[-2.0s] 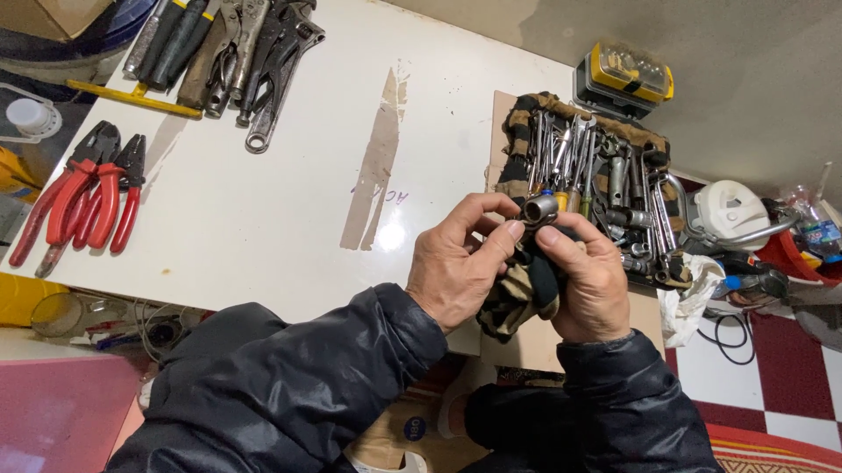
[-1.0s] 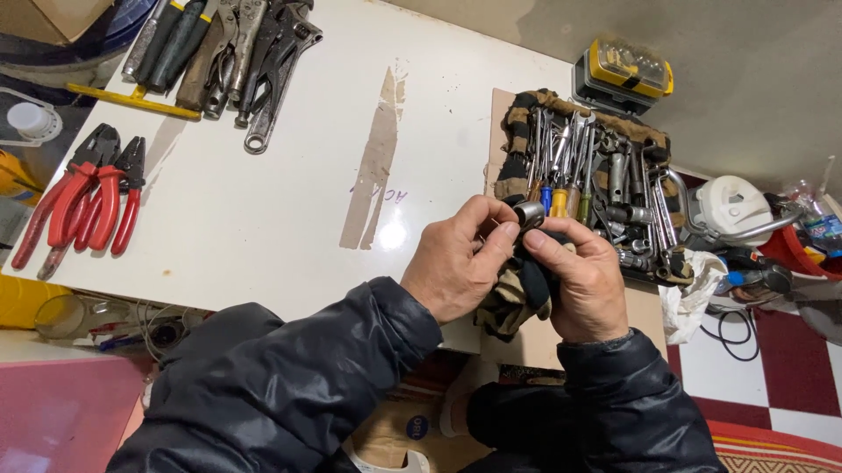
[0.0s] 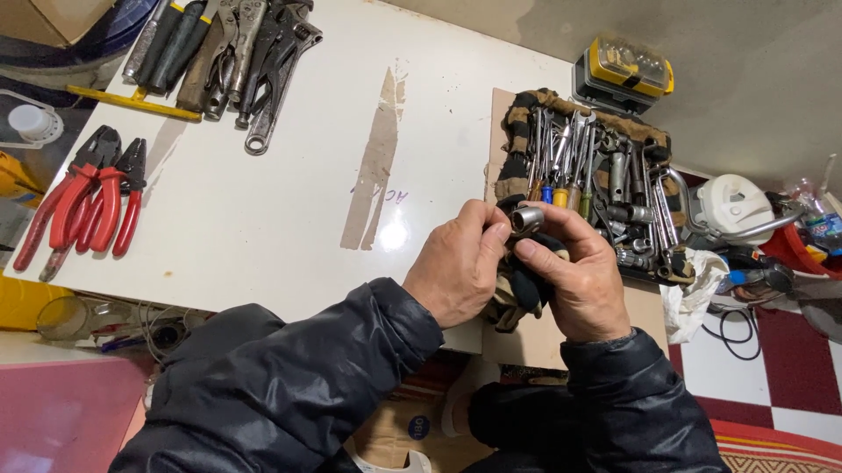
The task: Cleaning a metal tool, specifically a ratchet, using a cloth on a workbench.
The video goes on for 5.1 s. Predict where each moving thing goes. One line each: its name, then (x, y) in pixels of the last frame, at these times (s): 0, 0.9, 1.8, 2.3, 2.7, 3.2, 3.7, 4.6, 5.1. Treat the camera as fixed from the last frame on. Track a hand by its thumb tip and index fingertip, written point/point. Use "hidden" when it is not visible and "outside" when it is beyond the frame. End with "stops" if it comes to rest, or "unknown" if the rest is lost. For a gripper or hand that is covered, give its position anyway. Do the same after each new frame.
metal ratchet with socket: (525, 221) (533, 231) (526, 222) (530, 225) (529, 227) (531, 237) (542, 247) (534, 243) (544, 242)
black and tan striped cloth: (522, 284) (532, 290) (525, 294) (524, 298) (525, 296) (525, 299) (527, 301) (516, 298) (524, 298)
left hand: (501, 223)/(502, 230) (517, 240)/(517, 243) (514, 223)/(514, 229) (512, 229)/(520, 231) (505, 232)/(520, 230) (505, 236)/(515, 242) (518, 250)/(526, 250) (506, 247)/(511, 238) (523, 252)/(536, 237)
right hand: (517, 243)/(529, 207) (525, 256)/(540, 202) (532, 242)/(532, 230) (528, 244)/(538, 234) (530, 243)/(538, 227) (520, 255)/(538, 221) (533, 255)/(545, 229) (523, 265)/(524, 220) (533, 266)/(538, 218)

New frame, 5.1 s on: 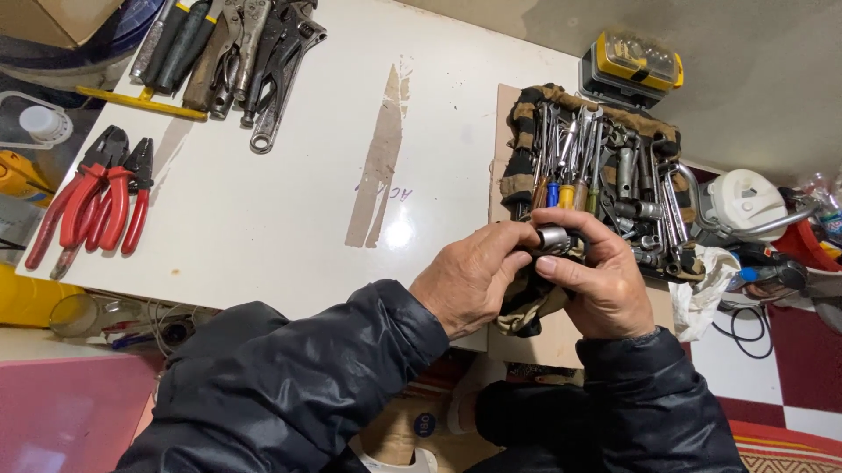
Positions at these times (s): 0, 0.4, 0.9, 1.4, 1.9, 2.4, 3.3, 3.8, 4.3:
metal ratchet with socket: (550, 240) (547, 245) (546, 243) (547, 242) (543, 250) (545, 244) (523, 228) (517, 238) (521, 236)
left hand: (528, 251)/(541, 235) (526, 253)/(528, 252) (524, 248)/(535, 245) (521, 248)/(526, 243) (521, 257)/(519, 256) (513, 246)/(510, 238) (495, 215)/(493, 228) (486, 209)/(486, 219) (493, 213)/(488, 224)
right hand: (539, 265)/(544, 216) (538, 270)/(542, 220) (533, 269)/(542, 220) (530, 266)/(545, 215) (526, 275)/(539, 224) (527, 269)/(541, 218) (522, 255)/(537, 207) (527, 242)/(527, 234) (533, 229)/(532, 227)

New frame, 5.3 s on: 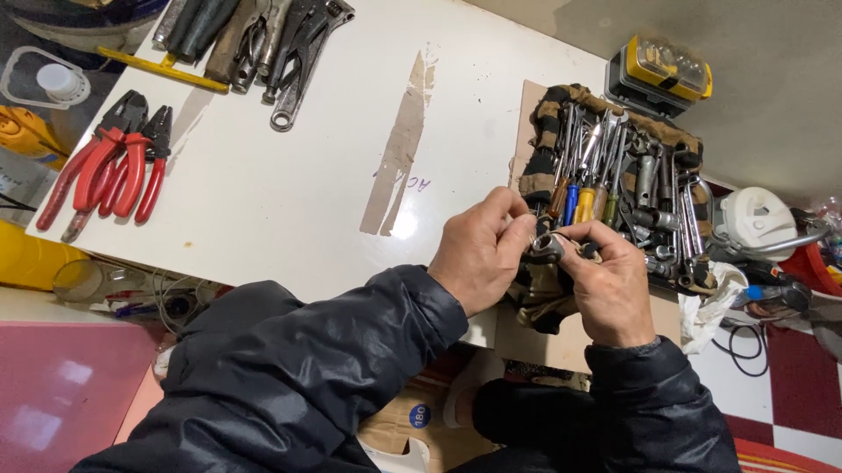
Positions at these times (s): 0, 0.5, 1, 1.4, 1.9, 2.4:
metal ratchet with socket: (546, 246) (544, 230) (541, 233) (541, 213) (523, 201) (525, 210)
black and tan striped cloth: (546, 292) (526, 312) (549, 292) (544, 279) (544, 272) (550, 263)
left hand: (524, 217)/(523, 222) (512, 216)/(513, 216) (517, 242)/(513, 242) (520, 225)/(519, 218) (506, 220)/(506, 191) (517, 231)/(508, 210)
right hand: (545, 244)/(545, 240) (511, 264)/(514, 254) (547, 242)/(549, 239) (557, 235)/(560, 234) (572, 226)/(586, 214) (583, 217)/(601, 212)

